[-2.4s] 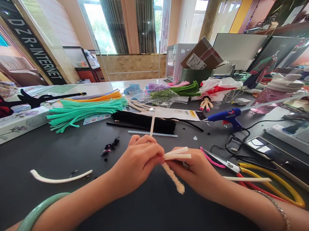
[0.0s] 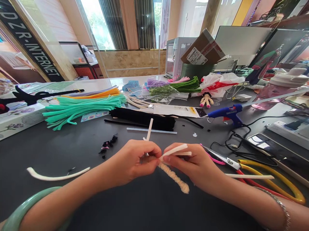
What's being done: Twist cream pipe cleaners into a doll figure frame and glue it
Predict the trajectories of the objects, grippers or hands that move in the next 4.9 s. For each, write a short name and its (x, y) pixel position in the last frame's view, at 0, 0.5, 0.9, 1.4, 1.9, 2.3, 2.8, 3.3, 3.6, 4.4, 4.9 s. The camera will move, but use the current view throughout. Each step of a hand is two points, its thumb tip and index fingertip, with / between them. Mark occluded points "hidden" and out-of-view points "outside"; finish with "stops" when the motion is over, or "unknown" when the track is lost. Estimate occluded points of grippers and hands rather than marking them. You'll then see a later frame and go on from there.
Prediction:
cream pipe cleaner doll frame: (160, 159) (160, 158) (160, 158) (158, 155) (160, 154) (160, 154) (161, 155) (161, 153) (160, 156) (162, 165) (167, 167)
left hand: (157, 161)/(156, 168) (158, 156)/(160, 163) (161, 158)/(159, 162) (156, 156)/(156, 158) (155, 155)/(157, 159) (159, 154)/(159, 158) (157, 155)/(159, 160) (158, 154)/(159, 158) (158, 157)/(160, 164) (159, 166)/(152, 165) (165, 167)/(171, 169)
right hand: (162, 159)/(164, 167) (164, 155)/(163, 164) (163, 157)/(162, 163) (163, 159)/(159, 163) (167, 156)/(163, 162) (169, 153)/(165, 158) (169, 160)/(165, 165) (168, 163)/(163, 169) (170, 163)/(160, 166) (167, 163)/(164, 166) (164, 164)/(168, 159)

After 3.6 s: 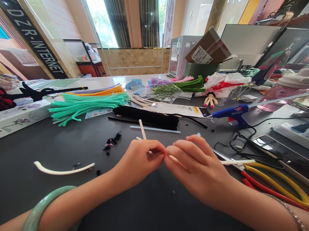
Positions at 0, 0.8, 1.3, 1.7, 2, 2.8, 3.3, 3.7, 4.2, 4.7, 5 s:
cream pipe cleaner doll frame: (166, 154) (167, 163) (173, 165) (171, 157) (167, 148) (170, 152) (171, 157) (169, 158) (166, 153) (167, 163) (167, 165)
left hand: (163, 155)/(165, 162) (164, 164)/(158, 162) (171, 165)/(177, 167) (168, 158)/(170, 160) (161, 150)/(166, 153) (168, 155)/(170, 156) (180, 162)/(172, 161) (177, 159)/(169, 161) (170, 152)/(165, 154) (164, 163)/(165, 167) (161, 163)/(164, 172)
right hand: (176, 160)/(166, 164) (172, 161)/(169, 164) (170, 161)/(174, 157) (187, 132)/(189, 141) (177, 146)/(180, 149) (172, 149)/(175, 158) (169, 149)/(171, 161) (168, 149)/(167, 154) (174, 152)/(171, 159) (178, 158)/(170, 165) (179, 160)/(171, 175)

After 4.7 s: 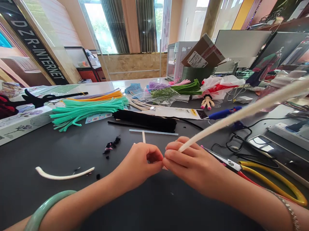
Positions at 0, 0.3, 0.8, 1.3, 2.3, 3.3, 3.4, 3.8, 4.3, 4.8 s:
cream pipe cleaner doll frame: (164, 165) (164, 167) (168, 164) (168, 169) (172, 174) (166, 161) (166, 161) (166, 160) (166, 160) (164, 157)
left hand: (162, 165)/(162, 169) (159, 166)/(161, 174) (162, 160)/(166, 165) (162, 165)/(163, 172) (159, 168)/(167, 177) (173, 163)/(166, 162) (173, 163)/(167, 162) (172, 161)/(163, 149) (166, 161)/(173, 163) (164, 157)/(172, 152)
right hand: (173, 159)/(166, 167) (175, 161)/(168, 176) (173, 157)/(172, 172) (174, 162)/(172, 176) (176, 174)/(172, 181) (170, 159)/(167, 162) (169, 159)/(167, 162) (168, 157)/(168, 161) (164, 161)/(168, 162) (165, 163)/(167, 162)

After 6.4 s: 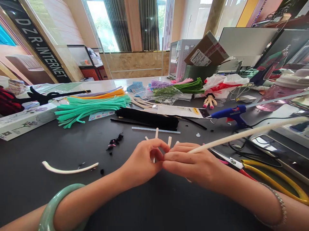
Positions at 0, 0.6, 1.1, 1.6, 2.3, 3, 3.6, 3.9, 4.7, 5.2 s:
cream pipe cleaner doll frame: (163, 159) (168, 169) (168, 162) (165, 154) (169, 157) (166, 157) (166, 155) (164, 163) (172, 175) (169, 159)
left hand: (167, 165)/(170, 158) (171, 173)/(166, 151) (173, 159)/(170, 152) (170, 151)/(158, 148) (173, 160)/(173, 160) (174, 155)/(166, 158) (166, 153)/(166, 157) (163, 159)/(160, 157) (169, 171)/(154, 184) (171, 159)/(174, 156)
right hand: (168, 166)/(168, 174) (172, 157)/(167, 165) (173, 150)/(163, 148) (164, 151)/(167, 155) (171, 154)/(168, 159) (172, 156)/(171, 158) (177, 163)/(174, 166) (173, 167)/(168, 168) (175, 170)/(174, 174) (176, 154)/(174, 153)

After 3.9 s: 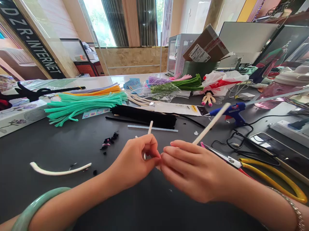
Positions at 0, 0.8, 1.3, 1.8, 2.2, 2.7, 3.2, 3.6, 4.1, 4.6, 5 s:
cream pipe cleaner doll frame: (159, 164) (167, 178) (165, 161) (166, 161) (168, 164) (165, 166) (164, 162) (161, 157) (157, 176) (156, 176) (163, 165)
left hand: (159, 160)/(155, 158) (164, 173)/(147, 189) (167, 161)/(169, 157) (167, 157)/(167, 161) (167, 163)/(168, 165) (162, 162)/(162, 172) (160, 159)/(163, 166) (158, 153)/(157, 161) (156, 175)/(152, 182) (154, 174)/(152, 188) (166, 163)/(164, 171)
right hand: (169, 170)/(164, 170) (171, 172)/(170, 177) (172, 155)/(170, 154) (172, 155)/(170, 164) (177, 155)/(173, 166) (172, 158)/(168, 170) (167, 158)/(162, 166) (177, 159)/(172, 166) (174, 181)/(168, 191) (165, 175)/(166, 189) (174, 153)/(172, 141)

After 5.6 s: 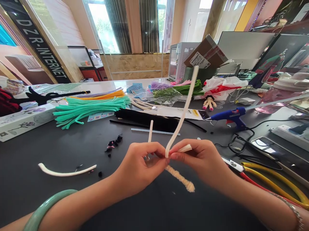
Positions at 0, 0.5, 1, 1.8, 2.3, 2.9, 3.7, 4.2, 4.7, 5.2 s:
cream pipe cleaner doll frame: (168, 160) (165, 163) (166, 161) (170, 164) (170, 166) (171, 165) (171, 160) (171, 162) (175, 161) (177, 161)
left hand: (170, 159)/(169, 166) (171, 160)/(165, 151) (169, 152)/(163, 143) (174, 165)/(171, 169) (174, 165)/(172, 170) (178, 166)/(172, 170) (177, 161)/(172, 165) (180, 162)/(174, 169) (182, 161)/(175, 169) (184, 161)/(175, 169)
right hand: (169, 156)/(169, 159) (173, 159)/(170, 163) (173, 154)/(173, 155) (170, 163)/(170, 161) (170, 160)/(170, 163) (169, 160)/(172, 165) (170, 156)/(169, 161) (301, 140)/(284, 145) outside outside/(306, 171)

